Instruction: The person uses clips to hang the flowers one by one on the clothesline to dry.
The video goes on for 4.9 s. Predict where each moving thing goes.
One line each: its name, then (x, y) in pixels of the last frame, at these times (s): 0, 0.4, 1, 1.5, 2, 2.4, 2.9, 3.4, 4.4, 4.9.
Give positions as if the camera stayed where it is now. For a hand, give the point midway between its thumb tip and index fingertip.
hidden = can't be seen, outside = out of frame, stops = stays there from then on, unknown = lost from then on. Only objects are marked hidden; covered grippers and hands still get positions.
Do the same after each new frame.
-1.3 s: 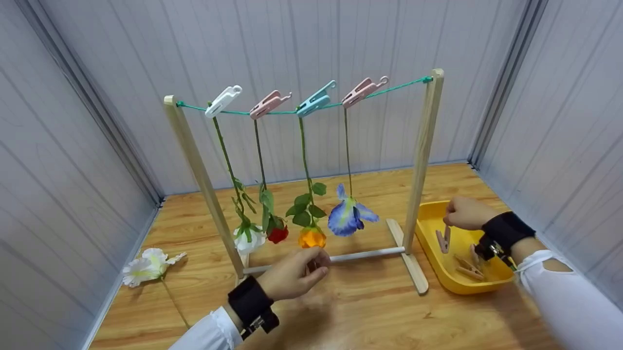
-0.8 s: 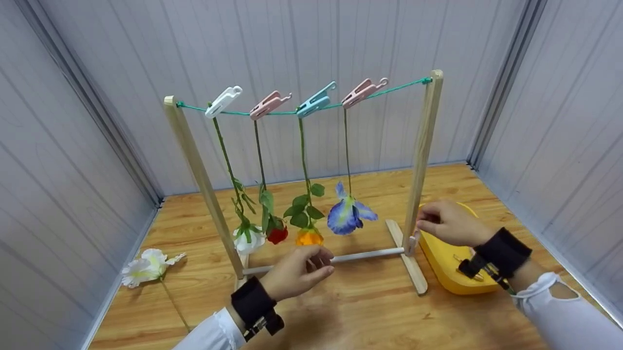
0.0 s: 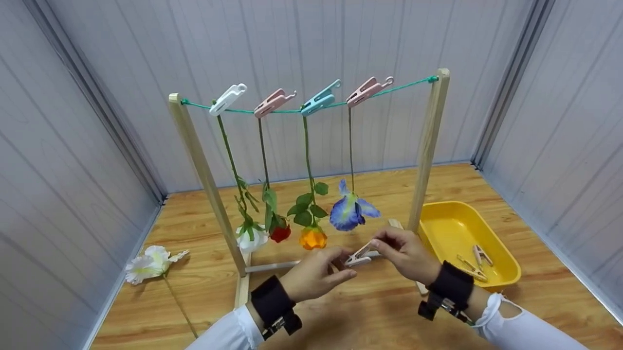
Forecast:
pale pink clothes clip: (360, 256) (357, 258) (351, 266) (352, 279) (355, 274) (360, 272) stops
white iris flower with thin stem: (156, 265) (156, 265) (156, 265) (156, 265) (156, 265) (156, 265) (156, 265) (156, 265) (182, 257) (173, 268)
left hand: (355, 264) (351, 266) (347, 268) (345, 282) (319, 271) (271, 263) (209, 274) (182, 298) (200, 298) (208, 275)
right hand: (369, 242) (362, 245) (352, 265) (352, 278) (362, 278) (366, 276) stops

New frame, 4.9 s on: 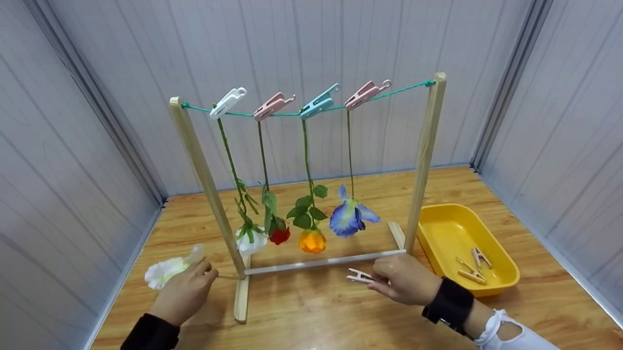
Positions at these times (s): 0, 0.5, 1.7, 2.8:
pale pink clothes clip: (362, 277) (365, 266) (379, 216) (425, 133)
white iris flower with thin stem: (172, 270) (206, 249) (313, 287) (385, 261)
left hand: (207, 277) (224, 251) (311, 221) (386, 181)
right hand: (368, 283) (370, 273) (387, 224) (434, 141)

